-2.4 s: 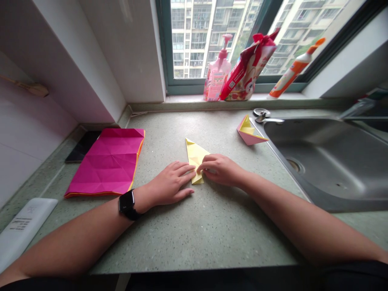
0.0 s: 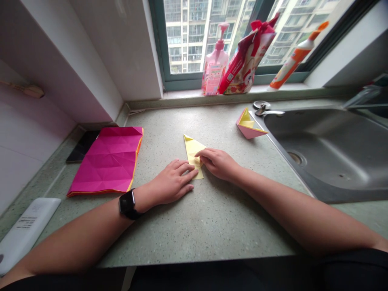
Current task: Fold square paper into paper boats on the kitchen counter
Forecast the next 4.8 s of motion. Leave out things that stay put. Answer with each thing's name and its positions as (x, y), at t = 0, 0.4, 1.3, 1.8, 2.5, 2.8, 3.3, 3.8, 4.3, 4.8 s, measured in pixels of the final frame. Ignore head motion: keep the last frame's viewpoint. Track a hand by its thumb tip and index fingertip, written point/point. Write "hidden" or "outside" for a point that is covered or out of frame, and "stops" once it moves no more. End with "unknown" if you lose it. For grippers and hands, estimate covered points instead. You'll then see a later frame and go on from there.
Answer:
folded yellow paper: (194, 154) (194, 153) (194, 153) (194, 152) (194, 153) (195, 155) (197, 155) (196, 154) (188, 162) (186, 168)
left hand: (194, 187)/(200, 174) (200, 188)/(202, 170) (191, 186)/(191, 186) (191, 186)/(190, 187) (190, 182)/(190, 186) (190, 183)/(190, 186) (189, 183)/(194, 173) (188, 183)/(193, 166) (176, 163)/(179, 163) (171, 152)/(167, 136)
right hand: (202, 159)/(195, 161) (200, 161)/(195, 160) (198, 166)/(193, 164) (192, 174)/(193, 165) (198, 163)/(196, 160) (210, 138)/(206, 139) (211, 139)/(209, 139) (208, 152)/(205, 143) (206, 144)/(204, 145) (204, 148)/(201, 147)

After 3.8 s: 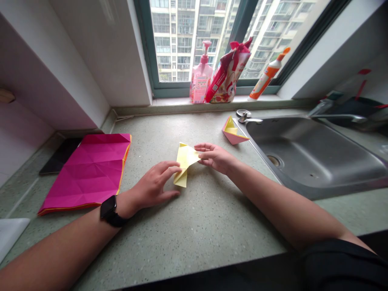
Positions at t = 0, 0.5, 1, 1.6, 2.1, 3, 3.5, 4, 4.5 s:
folded yellow paper: (186, 160) (177, 169) (176, 175) (175, 168) (178, 160) (179, 161) (179, 160) (177, 162) (172, 167)
left hand: (178, 190)/(183, 173) (165, 171)/(167, 171) (160, 159)/(156, 143) (178, 197)/(177, 189) (164, 174)/(167, 167) (172, 185)/(171, 179) (180, 192)/(185, 177) (184, 199)/(192, 185) (182, 192)/(185, 193)
right hand: (197, 158)/(193, 150) (195, 150)/(193, 151) (193, 154)/(190, 153) (187, 177)/(182, 178) (190, 167)/(184, 164) (198, 155)/(194, 140) (200, 154)/(190, 143) (200, 156)/(186, 148) (194, 160)/(186, 157)

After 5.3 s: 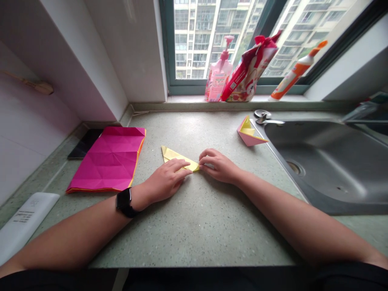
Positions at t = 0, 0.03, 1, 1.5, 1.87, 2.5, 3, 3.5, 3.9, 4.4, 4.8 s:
left hand: (184, 177)/(192, 175) (184, 178)/(193, 175) (190, 182)/(197, 172) (189, 182)/(196, 173) (192, 181)/(198, 171) (190, 180)/(192, 177) (190, 181)/(193, 177) (189, 181)/(192, 176) (187, 180)/(189, 177) (181, 175)/(181, 167) (183, 177)/(189, 174)
right hand: (199, 166)/(199, 169) (199, 166)/(199, 169) (195, 167)/(193, 157) (198, 167)/(196, 154) (201, 167)/(198, 155) (202, 167)/(198, 156) (195, 169)/(194, 156) (201, 167)/(202, 150) (202, 167)/(201, 152) (200, 166)/(196, 160) (202, 164)/(195, 157)

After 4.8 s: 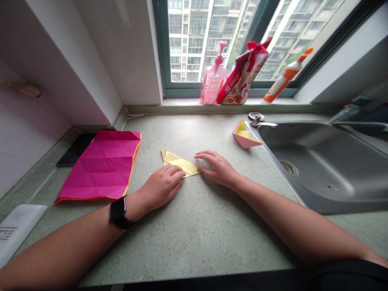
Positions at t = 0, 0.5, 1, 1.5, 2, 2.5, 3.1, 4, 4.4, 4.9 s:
folded yellow paper: (180, 165) (181, 166) (186, 169) (190, 166) (188, 163) (192, 170) (189, 166) (189, 160) (187, 162) (186, 164)
left hand: (181, 182)/(186, 179) (185, 186)/(191, 188) (186, 189)/(194, 193) (181, 177)/(186, 165) (180, 176)/(180, 154) (178, 176)/(185, 164) (177, 167)/(180, 167) (184, 170)/(182, 166) (184, 173)/(178, 156) (180, 169)/(176, 165)
right hand: (199, 168)/(193, 161) (198, 170)/(191, 162) (198, 171)/(190, 164) (197, 168)/(192, 158) (197, 170)/(192, 170) (195, 184)/(184, 185) (194, 190)/(207, 150) (199, 165)/(198, 168) (198, 168)/(196, 171) (197, 168)/(196, 172)

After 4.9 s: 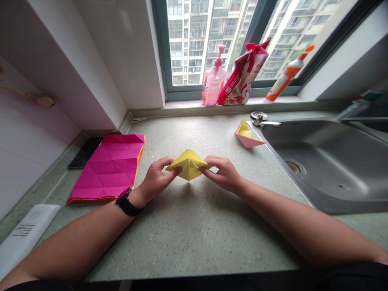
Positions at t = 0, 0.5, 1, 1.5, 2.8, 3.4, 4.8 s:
folded yellow paper: (189, 165) (186, 173) (189, 168) (188, 168) (188, 173) stops
left hand: (183, 170)/(179, 165) (187, 180)/(187, 168) (186, 181)/(196, 179) (195, 190)/(202, 184) (192, 185)/(193, 181) (193, 186)/(189, 159) (187, 185)/(194, 176)
right hand: (199, 168)/(199, 173) (201, 171)/(195, 174) (211, 169)/(195, 154) (198, 169)/(192, 164) (188, 178)/(182, 163) (190, 182)/(186, 159) (193, 180)/(191, 157)

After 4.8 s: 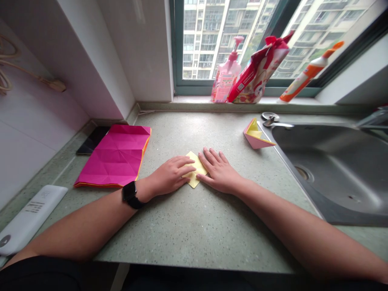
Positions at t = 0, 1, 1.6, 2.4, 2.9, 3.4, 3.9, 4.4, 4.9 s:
folded yellow paper: (195, 169) (194, 174) (195, 180) (195, 179) (197, 176) (196, 172) stops
left hand: (190, 180)/(197, 172) (188, 176)/(192, 179) (187, 170)/(185, 174) (188, 172)/(193, 170) (190, 177)/(199, 175) (189, 175)/(196, 173) (188, 176)/(195, 175) (185, 177)/(185, 182) (179, 187)/(178, 188)
right hand: (196, 176)/(196, 153) (200, 176)/(194, 176) (200, 169)/(202, 173) (198, 172)/(195, 174) (201, 168)/(197, 170) (199, 171)/(194, 172) (201, 170)/(196, 171) (206, 165)/(203, 167) (205, 165)/(203, 167)

